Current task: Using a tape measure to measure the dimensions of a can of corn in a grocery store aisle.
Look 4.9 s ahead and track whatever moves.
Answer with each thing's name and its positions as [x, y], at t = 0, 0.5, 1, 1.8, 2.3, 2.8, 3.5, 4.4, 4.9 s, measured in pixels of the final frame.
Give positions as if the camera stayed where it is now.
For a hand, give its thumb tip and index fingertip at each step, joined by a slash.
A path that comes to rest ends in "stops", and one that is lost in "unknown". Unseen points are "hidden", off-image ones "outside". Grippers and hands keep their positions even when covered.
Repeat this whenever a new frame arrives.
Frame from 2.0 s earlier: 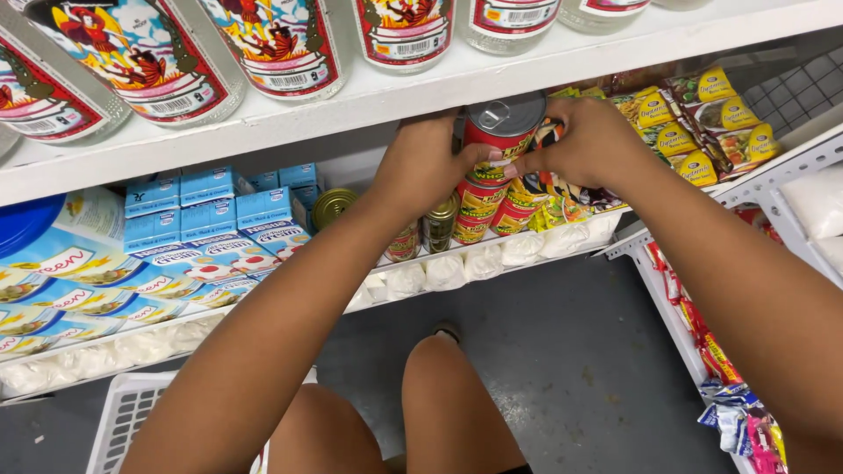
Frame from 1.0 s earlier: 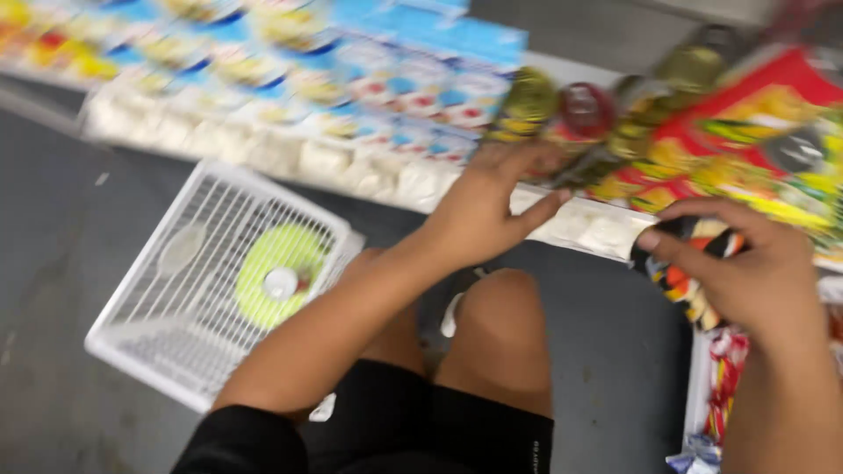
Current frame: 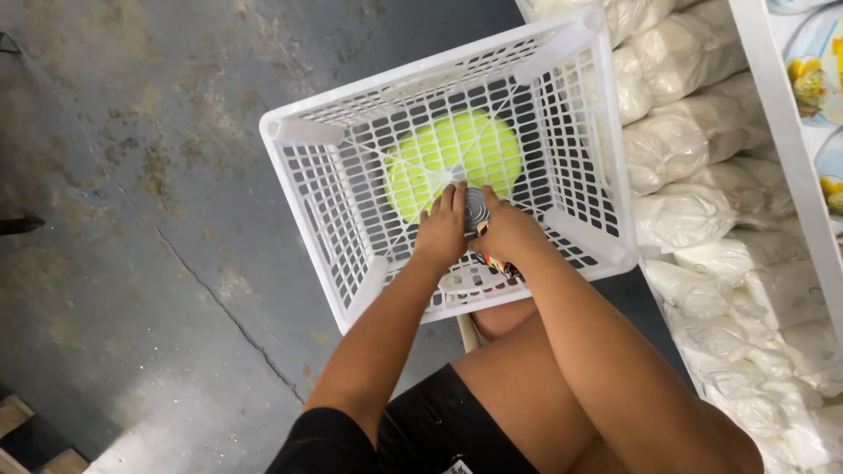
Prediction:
red whole corn can: [472, 211] [458, 227] [618, 429] outside [446, 433] outside outside outside outside
black, orange and white patterned cloth: [495, 258] [511, 252] [665, 373] outside [508, 462] outside [543, 457] [532, 428] [528, 451]
left hand: [466, 243]/[460, 182] [461, 254]/[439, 194] [611, 384]/[581, 286] [507, 364]/[512, 316] [410, 369]/[406, 306] [488, 468]/[447, 353] [431, 472]/[453, 352] outside/[443, 376] outside/[441, 364]
right hand: [472, 251]/[490, 184] [486, 245]/[494, 198] [703, 369]/[704, 317] outside/[593, 455] [494, 473]/[504, 447] outside [542, 464]/[551, 422] [536, 415]/[536, 377] [516, 454]/[534, 411]

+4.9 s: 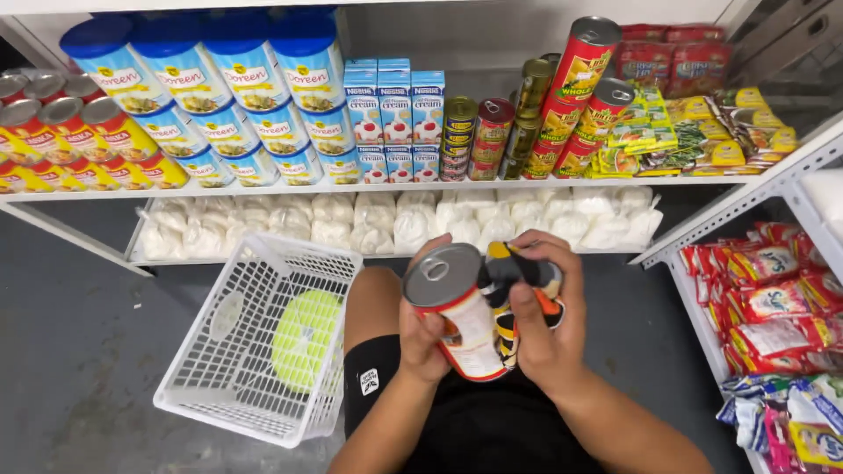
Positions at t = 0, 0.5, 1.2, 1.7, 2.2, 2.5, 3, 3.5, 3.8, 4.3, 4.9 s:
red whole corn can: [458, 313] [467, 318] [448, 302] [452, 309] [466, 321] [478, 309] [472, 287] [478, 310] [500, 320] [489, 307] [481, 313]
black, orange and white patterned cloth: [522, 296] [525, 302] [518, 328] [524, 334] [539, 334] [538, 335] [529, 286] [539, 266] [568, 311] [547, 313] [548, 312]
left hand: [445, 327]/[449, 244] [446, 314]/[463, 245] [434, 289]/[436, 241] [449, 303]/[426, 249] [480, 322]/[443, 254] [491, 304]/[456, 236] [470, 267]/[453, 220] [467, 291]/[463, 241] [498, 310]/[475, 246] [500, 283]/[471, 239] [492, 301]/[470, 245]
right hand: [511, 298]/[528, 264] [507, 310]/[532, 274] [516, 326]/[529, 292] [526, 330]/[539, 294] [532, 340]/[551, 297] [512, 350]/[549, 318] [506, 301]/[531, 267] [538, 273]/[546, 240] [552, 320]/[574, 286] [527, 320]/[548, 286] [555, 310]/[560, 276]

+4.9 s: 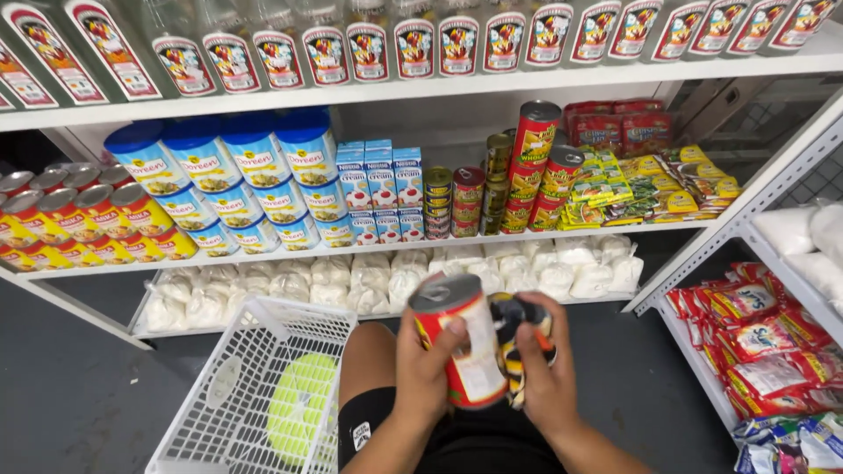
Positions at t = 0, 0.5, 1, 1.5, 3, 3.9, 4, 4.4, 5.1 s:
red whole corn can: [460, 340] [470, 341] [470, 342] [470, 342] [468, 324] [475, 340] [463, 332] [483, 342] [460, 332]
black, orange and white patterned cloth: [522, 338] [533, 365] [537, 378] [535, 374] [523, 339] [533, 319] [524, 345] [537, 318] [520, 345]
left hand: [467, 327]/[449, 282] [489, 332]/[468, 282] [480, 352]/[455, 279] [494, 362]/[448, 288] [440, 313]/[431, 281] [472, 340]/[455, 288] [462, 327]/[443, 283] [480, 347]/[458, 287] [449, 318]/[445, 286]
right hand: [526, 336]/[530, 306] [534, 362]/[544, 331] [536, 378]/[553, 348] [540, 362]/[549, 330] [522, 332]/[534, 298] [537, 313]/[531, 290] [527, 346]/[530, 315] [541, 310]/[542, 284] [519, 343]/[529, 312]

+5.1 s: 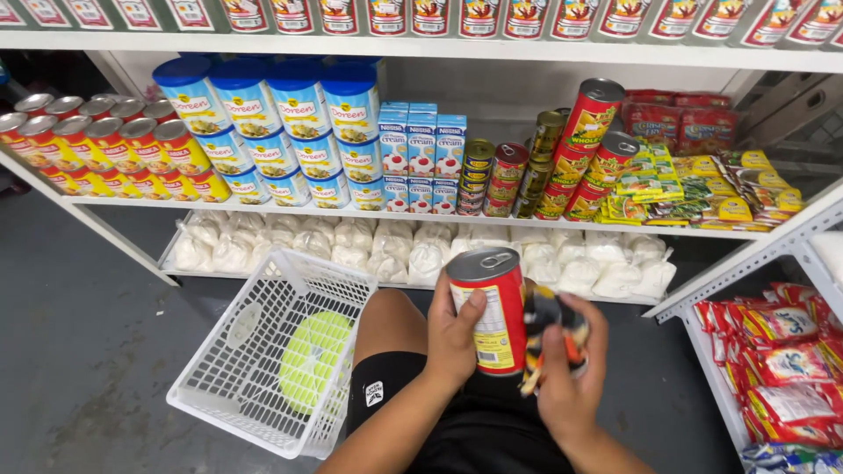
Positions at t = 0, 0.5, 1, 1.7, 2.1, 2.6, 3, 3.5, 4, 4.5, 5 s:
red whole corn can: [490, 311] [496, 319] [473, 295] [487, 278] [487, 277] [473, 278] [477, 281] [467, 273] [462, 282] [459, 282] [470, 298]
black, orange and white patterned cloth: [553, 333] [538, 361] [538, 346] [549, 321] [544, 317] [550, 319] [543, 326] [525, 339] [509, 375] [516, 375] [540, 361]
left hand: [482, 295]/[478, 262] [464, 278]/[492, 269] [451, 268]/[495, 270] [453, 252]/[505, 252] [454, 251]/[506, 252] [448, 258]/[487, 250] [452, 260]/[482, 255] [451, 258]/[471, 248] [454, 272]/[445, 253] [475, 293]/[450, 260] [499, 318]/[438, 250]
right hand: [553, 330]/[567, 300] [530, 360]/[554, 334] [538, 335]/[560, 304] [514, 321]/[532, 313] [515, 326]/[525, 310] [524, 317]/[540, 304] [518, 326]/[535, 311] [510, 332]/[528, 319] [511, 344]/[519, 323] [529, 334]/[515, 312] [539, 312]/[514, 301]

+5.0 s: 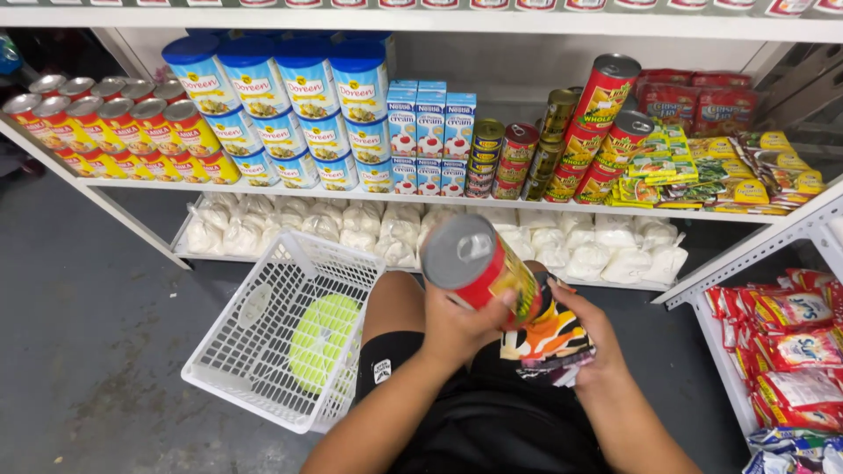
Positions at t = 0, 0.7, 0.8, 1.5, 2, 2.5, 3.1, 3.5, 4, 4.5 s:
red whole corn can: [479, 270] [490, 281] [475, 271] [508, 310] [509, 309] [496, 301] [520, 334] [502, 317] [504, 324] [500, 316]
black, orange and white patterned cloth: [548, 336] [524, 366] [530, 350] [549, 316] [548, 347] [544, 342] [584, 316] [568, 308] [567, 295] [550, 294]
left hand: [508, 289]/[448, 223] [532, 329]/[470, 231] [515, 308]/[452, 227] [496, 299]/[492, 255] [487, 283]/[494, 251] [486, 284]/[477, 241] [515, 304]/[518, 269] [480, 282]/[497, 256] [479, 279]/[507, 264] [471, 267]/[504, 260]
right hand: [548, 287]/[523, 277] [529, 299]/[508, 278] [536, 302]/[513, 292] [535, 338]/[550, 303] [514, 373]/[527, 356] [502, 357]/[534, 341] [545, 327]/[578, 309] [533, 325]/[561, 304] [534, 305]/[559, 286] [519, 305]/[539, 284]

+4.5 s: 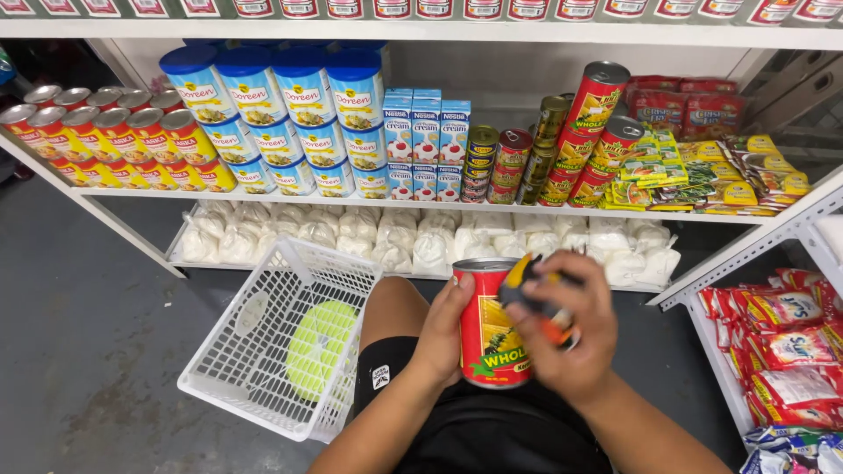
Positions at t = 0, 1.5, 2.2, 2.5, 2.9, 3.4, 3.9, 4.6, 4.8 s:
red whole corn can: [493, 323] [482, 333] [471, 320] [466, 316] [474, 320] [456, 312] [454, 311] [473, 327] [456, 314]
black, orange and white patterned cloth: [540, 300] [526, 312] [520, 322] [506, 345] [507, 336] [496, 327] [492, 340] [516, 293] [498, 331]
left hand: [463, 274]/[496, 267] [481, 304]/[482, 279] [441, 280]/[462, 269] [430, 278]/[478, 282] [462, 286]/[473, 278] [416, 268]/[460, 256] [436, 277]/[465, 267] [451, 282]/[486, 282] [440, 279]/[468, 270]
right hand: [510, 311]/[529, 290] [508, 321]/[528, 297] [493, 329]/[510, 310] [477, 361]/[491, 341] [483, 346]/[497, 325] [474, 338]/[488, 316] [466, 361]/[472, 338] [495, 299]/[505, 276] [476, 337]/[490, 315]

